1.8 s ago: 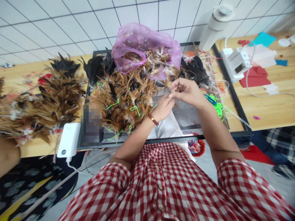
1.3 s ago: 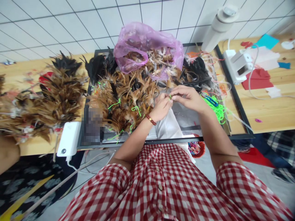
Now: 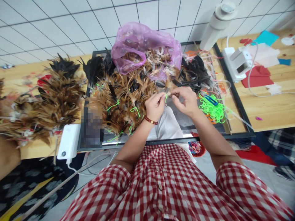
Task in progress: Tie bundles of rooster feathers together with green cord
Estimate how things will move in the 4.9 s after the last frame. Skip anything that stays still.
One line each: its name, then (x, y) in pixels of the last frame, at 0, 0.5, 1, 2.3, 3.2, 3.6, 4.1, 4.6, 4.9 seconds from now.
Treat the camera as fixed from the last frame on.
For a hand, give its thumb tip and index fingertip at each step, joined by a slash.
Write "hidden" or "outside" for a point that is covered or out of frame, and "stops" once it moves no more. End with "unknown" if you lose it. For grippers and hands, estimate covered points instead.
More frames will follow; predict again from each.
brown feather bundle with green cord: (169, 90) (170, 91) (168, 90) (172, 89) (136, 106) stops
left hand: (165, 95)/(167, 95) (166, 99)/(169, 96) (165, 98)/(168, 96) (166, 97)/(166, 99) (131, 104)/(130, 102) (167, 94)/(171, 91) (155, 92)/(153, 84) (154, 91)/(155, 84) (160, 93)/(165, 86)
right hand: (171, 97)/(169, 96) (169, 98)/(169, 99) (168, 98)/(169, 97) (172, 93)/(173, 97) (169, 97)/(171, 99) (171, 99)/(169, 99) (165, 88)/(163, 85) (173, 84)/(172, 83) (171, 90)/(169, 90)

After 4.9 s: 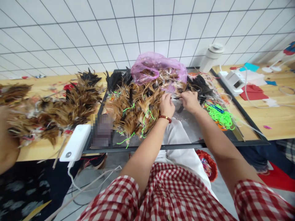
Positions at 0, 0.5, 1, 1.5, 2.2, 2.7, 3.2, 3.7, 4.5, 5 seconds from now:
untied bunch of brown and dark feathers: hidden (173, 92) (172, 94) (174, 94) (180, 96) (177, 97) (169, 91) (172, 92) (176, 97) (171, 94)
left hand: (170, 102)/(174, 95) (171, 97)/(173, 98) (174, 99)/(174, 100) (174, 100)/(175, 101) (177, 102)/(179, 103) (179, 102)/(180, 105) (173, 96)/(173, 98) (173, 99)/(174, 101) (175, 104)/(177, 106) (171, 99)/(172, 101)
right hand: (180, 99)/(177, 100) (189, 93)/(188, 90) (184, 91)/(185, 92) (175, 95)/(179, 95) (179, 98)/(182, 101) (177, 97)/(182, 102) (186, 94)/(185, 93) (183, 99)/(180, 100) (181, 97)/(179, 98) (181, 102)/(177, 103)

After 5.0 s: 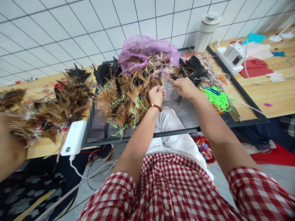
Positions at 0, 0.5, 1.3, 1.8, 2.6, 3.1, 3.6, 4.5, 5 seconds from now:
untied bunch of brown and dark feathers: (163, 80) (165, 84) (158, 81) (157, 81) (165, 82) (164, 82) (156, 80) (164, 81) (152, 77)
left hand: (163, 86)/(164, 88) (168, 91)/(170, 93) (162, 87)/(163, 88) (161, 84)/(162, 86) (167, 87)/(167, 88) (166, 88)/(167, 91) (163, 81)/(162, 86) (172, 85)/(170, 89) (157, 78)/(158, 81)
right hand: (174, 88)/(171, 90) (168, 89)/(167, 90) (172, 84)/(172, 82) (177, 78)/(172, 77) (169, 86)/(167, 88) (170, 82)/(169, 80) (169, 96)/(172, 94) (163, 81)/(169, 85) (170, 85)/(171, 86)

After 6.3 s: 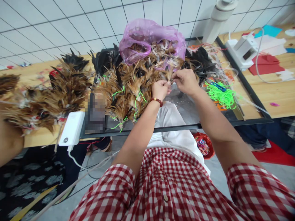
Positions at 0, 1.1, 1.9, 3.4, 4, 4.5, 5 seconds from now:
untied bunch of brown and dark feathers: (169, 74) (167, 74) (159, 69) (150, 66) (146, 64) (142, 62) (146, 62)
left hand: (170, 82)/(170, 84) (172, 80)/(171, 84) (165, 71)/(164, 77) (155, 66)/(156, 73) (147, 67)/(150, 71) (144, 63)/(149, 67) (144, 63)/(149, 65)
right hand: (175, 81)/(169, 80) (176, 76)/(171, 74) (167, 76)/(171, 80) (168, 80)/(165, 78) (165, 57)/(170, 60) (157, 65)/(158, 64) (163, 84)/(159, 85)

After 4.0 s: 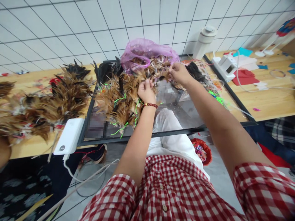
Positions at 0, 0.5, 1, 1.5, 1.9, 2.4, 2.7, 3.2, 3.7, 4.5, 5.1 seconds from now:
untied bunch of brown and dark feathers: (147, 74) (143, 73) (147, 73) (149, 74) (153, 79) (157, 75) (166, 82) (172, 84) (176, 82) (164, 78) (171, 81)
black feather: hidden hidden hidden hidden (179, 96) (189, 77) (183, 84) (184, 83) (185, 76) hidden hidden
left hand: (147, 77)/(150, 80) (145, 74)/(149, 77) (145, 74)/(149, 75) (152, 74)/(154, 79) (158, 86)/(159, 88) (162, 82)/(161, 84) (175, 88)/(172, 91) (177, 90)/(174, 93) (178, 92)/(177, 93) (170, 83)/(168, 87) (172, 86)/(172, 88)
right hand: (163, 70)/(167, 72) (156, 75)/(157, 75) (161, 92)/(158, 93) (166, 78)/(166, 76) (179, 91)/(179, 91) (192, 77)/(194, 78) (186, 82)/(188, 80) (185, 81)/(188, 81) (189, 73)/(188, 76) (185, 86)/(182, 86) (173, 87)/(177, 88)

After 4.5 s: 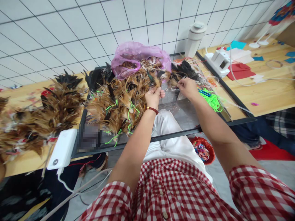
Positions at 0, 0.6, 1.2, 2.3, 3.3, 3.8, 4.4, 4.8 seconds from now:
untied bunch of brown and dark feathers: (156, 80) (162, 83) (159, 82) (156, 80) (154, 82) (161, 83) (149, 83) (156, 81)
left hand: (162, 84)/(161, 88) (165, 87)/(164, 90) (167, 87)/(165, 90) (163, 87)/(163, 89) (163, 88)/(162, 90) (171, 90)/(168, 93) (160, 86)/(160, 88) (162, 89)/(163, 91)
right hand: (178, 86)/(176, 86) (165, 89)/(170, 89) (163, 95)/(165, 85) (169, 82)/(172, 84) (178, 88)/(184, 89) (174, 76)/(176, 81) (170, 91)/(169, 88) (169, 90)/(167, 91)

